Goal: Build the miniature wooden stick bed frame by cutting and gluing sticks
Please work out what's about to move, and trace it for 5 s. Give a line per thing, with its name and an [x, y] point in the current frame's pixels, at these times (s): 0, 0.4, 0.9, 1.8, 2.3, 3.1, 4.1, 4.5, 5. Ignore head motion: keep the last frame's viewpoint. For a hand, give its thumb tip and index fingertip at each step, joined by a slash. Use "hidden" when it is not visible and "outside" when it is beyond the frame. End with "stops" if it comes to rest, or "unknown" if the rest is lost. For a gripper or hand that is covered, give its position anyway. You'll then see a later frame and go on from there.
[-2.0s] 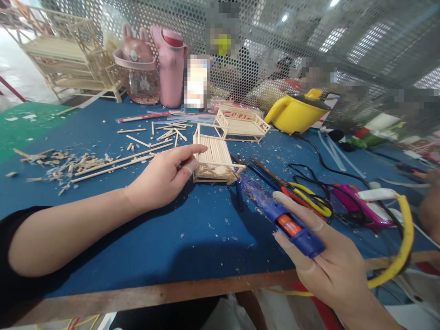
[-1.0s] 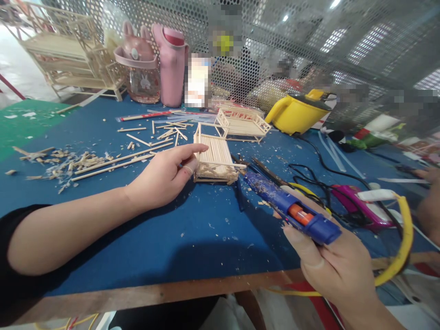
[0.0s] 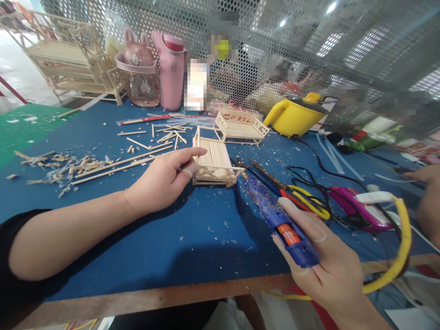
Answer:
blue hot glue gun: [277, 220] [263, 131] [247, 129] [252, 131] stops
short wooden stick: hidden hidden hidden [243, 194] [235, 170] [236, 168] [241, 168] stops
left hand: [195, 166]/[205, 152] [186, 147]/[189, 134] [184, 157]/[189, 139] [233, 204]/[247, 161] [231, 185]/[242, 136] [229, 177]/[242, 139] [233, 174]/[257, 137] [231, 172]/[252, 136] [228, 175]/[259, 138]
right hand: [280, 238]/[287, 205] [270, 138]/[265, 120] [257, 135]/[250, 116] [246, 188]/[248, 192] [247, 176]/[242, 178] [246, 174]/[243, 177] [242, 174]/[246, 143] [240, 177]/[244, 145] [237, 173]/[244, 142]

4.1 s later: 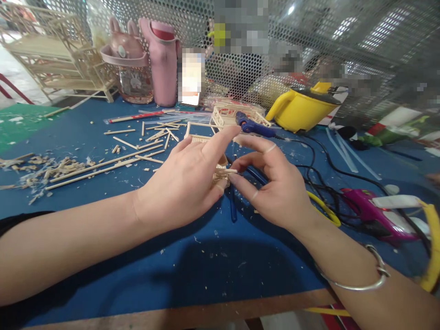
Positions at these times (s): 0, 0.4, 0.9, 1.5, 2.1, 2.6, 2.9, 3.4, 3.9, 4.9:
left hand: [221, 176]/[248, 131] [220, 173]/[242, 131] [215, 177]/[250, 133] [217, 176]/[246, 133] [205, 134]/[218, 79] [160, 122]/[139, 148] [137, 130]/[136, 151] [148, 141]/[150, 141] [149, 138]/[153, 146] [162, 152]/[163, 140]
right hand: [234, 175]/[237, 139] [231, 179]/[234, 142] [226, 175]/[234, 138] [224, 180]/[234, 129] [269, 149]/[281, 129] [340, 126]/[318, 164] [309, 151]/[286, 158] [262, 177]/[266, 168] [269, 147]/[273, 137] [224, 178]/[230, 139]

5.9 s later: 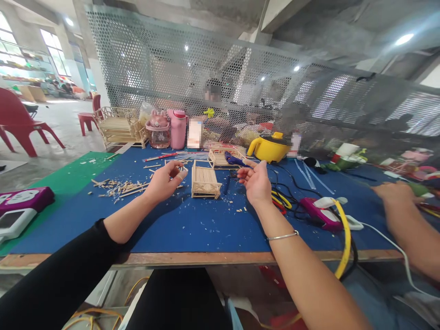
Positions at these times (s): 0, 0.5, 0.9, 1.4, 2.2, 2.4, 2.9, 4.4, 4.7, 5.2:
miniature wooden stick bed frame: [205, 180] [205, 180] [206, 180] [201, 175] [203, 186] [193, 191] [202, 173] stops
left hand: [186, 171]/[184, 167] [188, 179]/[185, 181] [198, 195]/[192, 193] [191, 179]/[187, 186] [181, 172]/[181, 169] [168, 170]/[169, 167] [158, 189]/[158, 185] [181, 177]/[184, 177] [187, 177]/[187, 177] [187, 177]/[187, 181]
right hand: [263, 159]/[244, 162] [224, 179]/[228, 192] [230, 190]/[221, 182] [226, 177]/[224, 168] [220, 183]/[221, 187] [201, 203]/[205, 209] [221, 201]/[215, 184] [225, 194]/[221, 187] [218, 191]/[217, 183] [215, 185]/[220, 186]

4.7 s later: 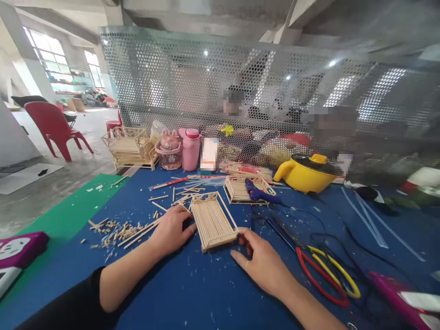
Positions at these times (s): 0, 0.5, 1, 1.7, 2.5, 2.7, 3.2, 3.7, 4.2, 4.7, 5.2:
left hand: [195, 223]/[195, 218] [195, 221]/[195, 224] [194, 223]/[192, 224] [169, 205]/[172, 198] [169, 214]/[169, 206] [171, 215]/[170, 207] [156, 202]/[158, 197] [213, 278]/[217, 265] [205, 269]/[214, 236] [208, 267]/[216, 255] [170, 199]/[169, 200]
right hand: [235, 250]/[233, 235] [230, 240]/[238, 242] [228, 241]/[233, 238] [247, 241]/[239, 234] [320, 229]/[300, 242] [307, 260]/[296, 234] [268, 248]/[261, 251] [200, 266]/[202, 281] [255, 248]/[219, 271] [268, 244]/[245, 258] [265, 219]/[255, 223]

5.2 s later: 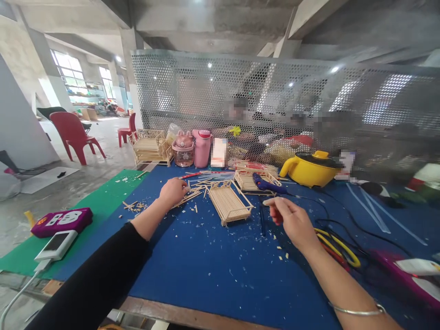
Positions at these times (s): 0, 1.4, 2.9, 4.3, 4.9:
blue-handled cutting pliers: [266, 211] [266, 211] [271, 208] [258, 245] [256, 243]
short wooden stick: hidden [238, 245] [207, 196] [234, 229] [234, 229]
left hand: [188, 188]/[186, 189] [232, 247]/[240, 254] [207, 200]/[210, 202] [237, 234]/[237, 242] [238, 234]/[236, 246]
right hand: [272, 197]/[264, 204] [277, 202]/[279, 211] [260, 217]/[261, 204] [270, 264]/[241, 233] [272, 262]/[246, 232]

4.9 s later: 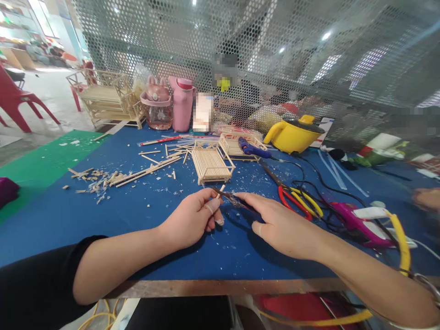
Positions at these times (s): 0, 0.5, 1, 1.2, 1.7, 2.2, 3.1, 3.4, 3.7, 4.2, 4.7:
blue-handled cutting pliers: [241, 204] [240, 207] [234, 207] [233, 201] [234, 202] [241, 201] [243, 211] [243, 211] [241, 212] stops
short wooden stick: [220, 192] [221, 195] [212, 194] [212, 191] [202, 184] [212, 188] [220, 195] stops
left hand: [224, 196]/[221, 209] [220, 198]/[222, 212] [210, 197]/[206, 213] [198, 200]/[198, 208] [200, 187]/[203, 191] [217, 194]/[220, 200] [224, 202]/[222, 218] [225, 203]/[220, 221] [222, 203]/[219, 221] [224, 203]/[221, 222] [229, 200]/[216, 228]
right hand: [257, 221]/[231, 194] [252, 219]/[234, 199] [248, 224]/[233, 222] [252, 225]/[234, 220] [259, 217]/[238, 183] [263, 227]/[239, 192] [263, 231]/[227, 209] [262, 231]/[227, 208] [262, 234]/[229, 209] [264, 236]/[229, 207] [255, 228]/[229, 214]

